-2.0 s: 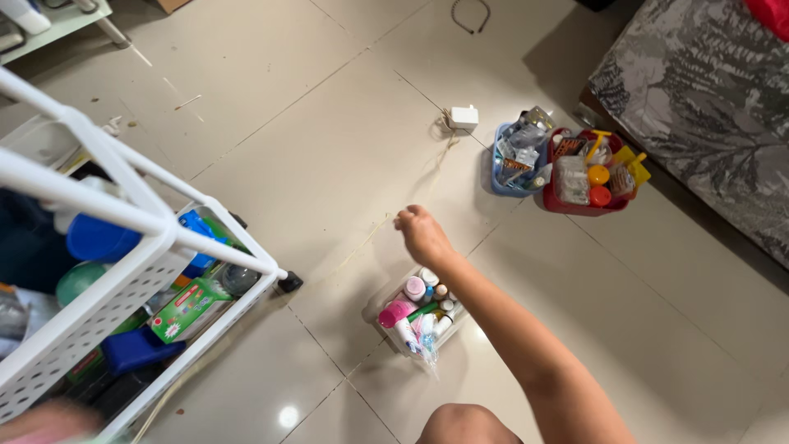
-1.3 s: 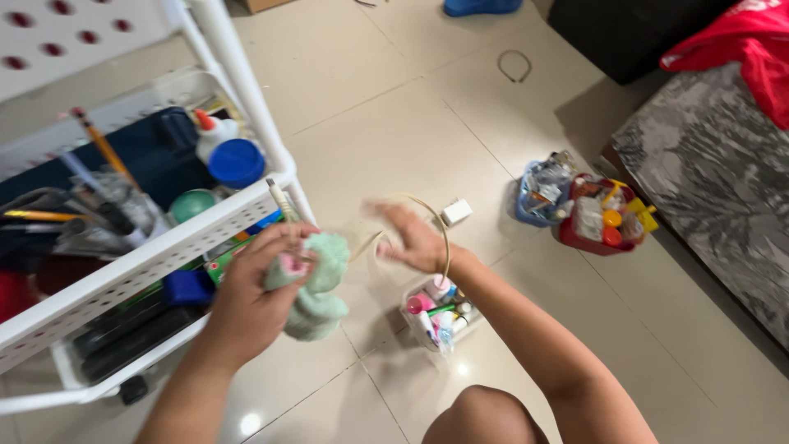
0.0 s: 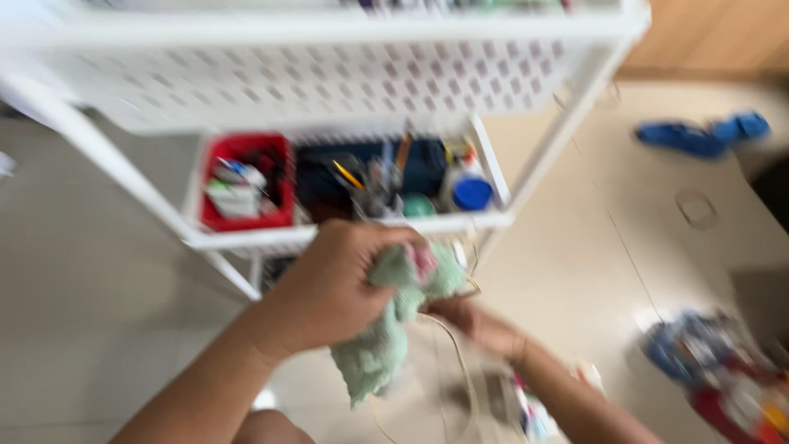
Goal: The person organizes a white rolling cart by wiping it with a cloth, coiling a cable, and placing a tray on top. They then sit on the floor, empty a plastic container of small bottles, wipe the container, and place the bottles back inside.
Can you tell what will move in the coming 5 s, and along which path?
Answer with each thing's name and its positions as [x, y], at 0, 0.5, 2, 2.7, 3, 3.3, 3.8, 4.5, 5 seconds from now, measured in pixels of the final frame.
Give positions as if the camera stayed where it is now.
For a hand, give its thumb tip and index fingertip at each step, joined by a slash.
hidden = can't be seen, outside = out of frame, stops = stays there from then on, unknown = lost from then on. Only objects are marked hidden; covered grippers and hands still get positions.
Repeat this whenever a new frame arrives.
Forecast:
white power adapter with beige cable: [459, 345] [384, 319] outside outside outside outside [245, 19] [215, 77] [247, 98]
green and pink cloth: [388, 314] [278, 214] [4, 80] outside outside [12, 14] outside outside outside
left hand: [404, 282]/[426, 262] [292, 190]/[326, 164] [142, 35]/[119, 36] [88, 35]/outside outside outside [228, 77]/[224, 92] [91, 14]/[112, 38] outside
right hand: [465, 329]/[418, 294] [420, 306]/[404, 297] outside outside outside outside [274, 69]/[288, 47] [300, 102]/[302, 110] [300, 142]/[323, 128]

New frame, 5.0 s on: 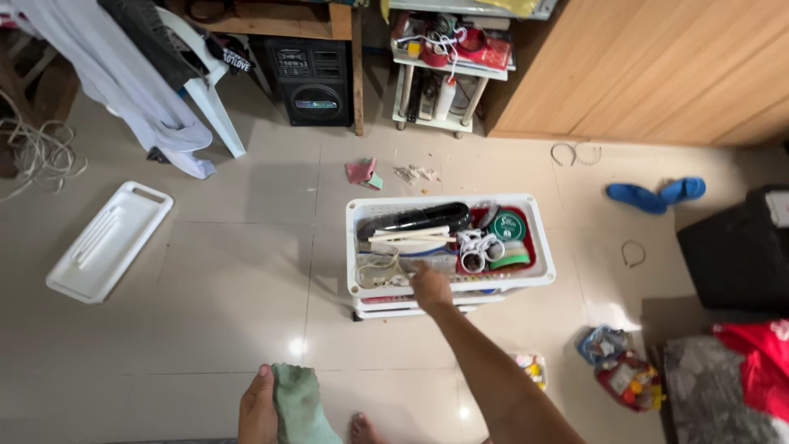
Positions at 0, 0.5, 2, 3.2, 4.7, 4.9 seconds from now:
white power adapter with beige cable: [388, 263] [446, 262] [669, 341] [459, 308] [482, 289] [508, 276]
green and pink cloth: [300, 405] [322, 378] [498, 221] stops
left hand: [262, 364]/[288, 371] [270, 335]/[299, 336] [475, 303]/[474, 285] [422, 232]/[424, 239] [467, 272]/[474, 248] [458, 276]/[471, 237]
right hand: [410, 277]/[418, 262] [479, 248]/[477, 256] outside [437, 320]/[429, 295] [472, 301]/[482, 284] [500, 273]/[490, 266]

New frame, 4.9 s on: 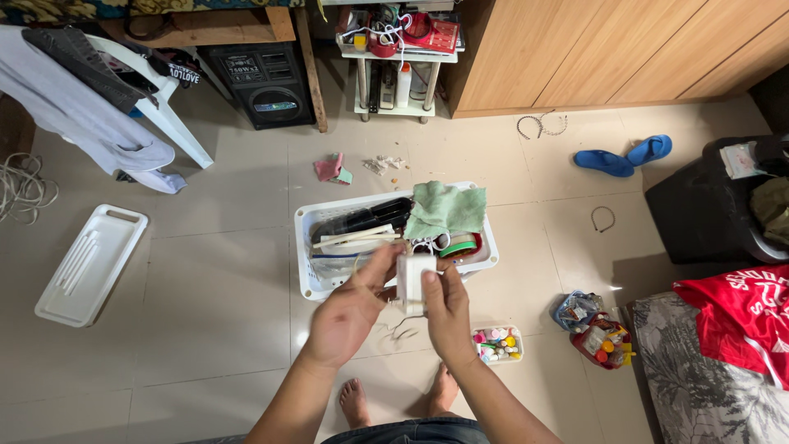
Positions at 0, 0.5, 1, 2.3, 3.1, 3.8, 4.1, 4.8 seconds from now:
white power adapter with beige cable: [415, 284] [384, 312] [394, 294] [387, 301] [363, 291] [333, 308] [361, 294] [359, 303]
left hand: [365, 290]/[386, 245] [342, 255]/[366, 291] [389, 273]/[380, 282] [370, 271]/[371, 277] [374, 279]/[394, 273] [314, 250]/[332, 277] [383, 286]/[391, 280] [353, 251]/[366, 265]
right hand: [423, 275]/[418, 267] [393, 308]/[398, 291] [418, 295]/[420, 292] [415, 293]/[409, 301] [401, 285]/[395, 286] [390, 302]/[369, 309] [397, 280]/[389, 284] [386, 299]/[388, 277]

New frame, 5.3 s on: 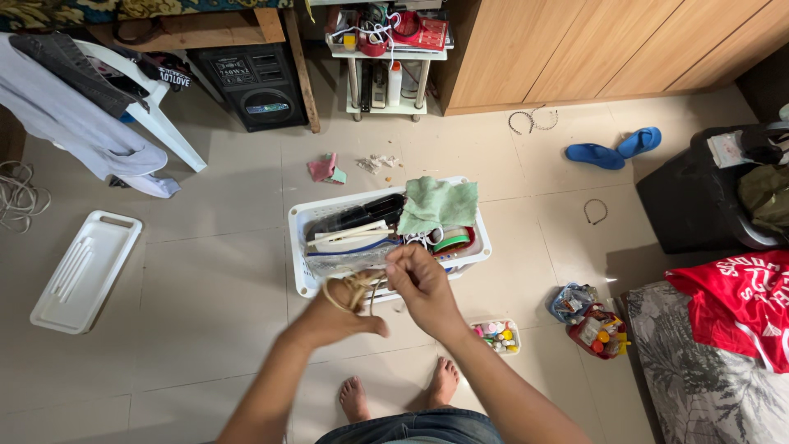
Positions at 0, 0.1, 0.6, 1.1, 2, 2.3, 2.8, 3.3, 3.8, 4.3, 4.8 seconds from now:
white power adapter with beige cable: [355, 291] [362, 296] [341, 303] [382, 302] [400, 309] [377, 288] [334, 271] [358, 278] [349, 266] [369, 276] [368, 283]
left hand: [386, 320]/[382, 283] [403, 317]/[394, 298] [354, 257]/[360, 281] [416, 335]/[409, 294] [406, 267]/[423, 281] [372, 258]/[388, 271] [349, 269]/[339, 266] [342, 283]/[345, 280] [359, 261]/[359, 263] [366, 263]/[370, 271] [342, 285]/[351, 284]
right hand: [390, 270]/[388, 267] [385, 266]/[386, 260] [384, 293]/[368, 287] [412, 262]/[406, 267] [428, 307]/[422, 292] [398, 303]/[394, 274] [363, 281]/[359, 266] [372, 278]/[370, 268] [352, 290]/[353, 273] [374, 285]/[385, 265] [373, 264]/[364, 254]

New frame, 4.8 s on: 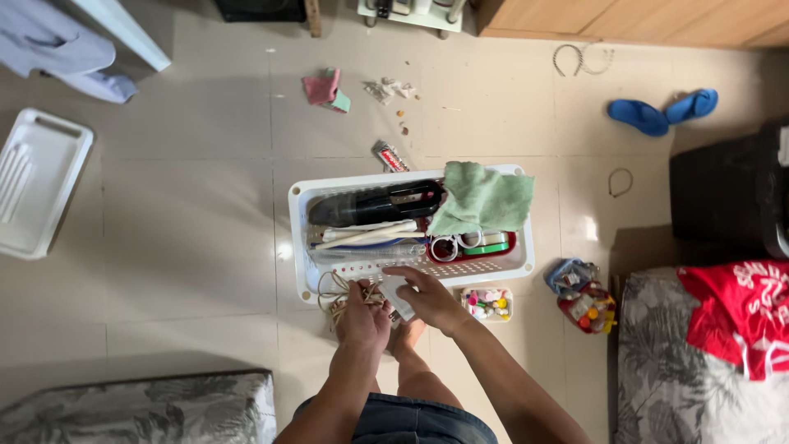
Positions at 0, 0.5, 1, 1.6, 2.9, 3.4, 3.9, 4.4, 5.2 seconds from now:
white power adapter with beige cable: [385, 296] [361, 277] [367, 282] [409, 239] [427, 240] [356, 272] [353, 275] [358, 270] [360, 280]
left hand: [351, 282]/[363, 283] [359, 266]/[370, 261] [354, 273]/[372, 262] [381, 265]/[393, 249] [412, 304]/[402, 269] [359, 297]/[358, 251] [344, 287]/[348, 268] [338, 281]/[339, 281] [373, 258]/[367, 228]
right hand: [398, 291]/[388, 268] [371, 290]/[381, 263] [373, 302]/[377, 260] [389, 256]/[409, 236] [410, 250]/[419, 236] [370, 287]/[362, 262] [360, 290]/[364, 263] [369, 276]/[369, 275] [475, 246]/[489, 223]

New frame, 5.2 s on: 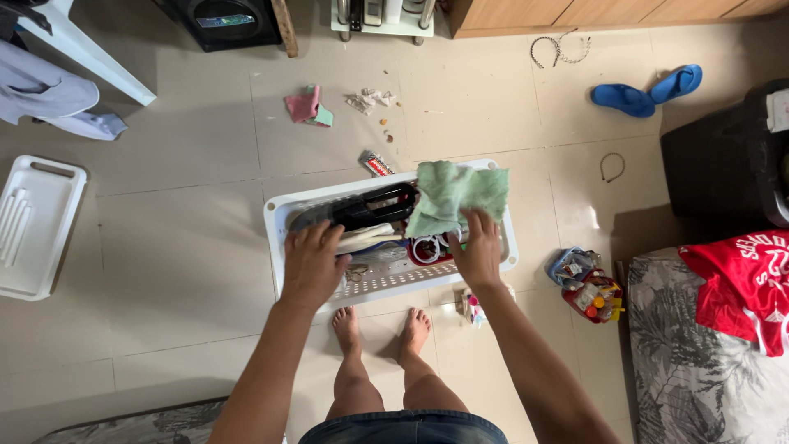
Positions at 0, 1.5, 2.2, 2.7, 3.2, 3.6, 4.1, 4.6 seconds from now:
green and pink cloth: [457, 197] [502, 341] [347, 303] outside outside outside outside outside
left hand: [348, 256]/[340, 228] [502, 353]/[518, 320] [331, 283]/[350, 265] outside outside outside outside outside
right hand: [452, 236]/[463, 211] [508, 327]/[467, 303] [412, 378]/[421, 330] [289, 396]/[274, 373] [126, 367]/[117, 350] [29, 326]/[32, 317] [3, 311]/[9, 300] [113, 280]/[135, 274]

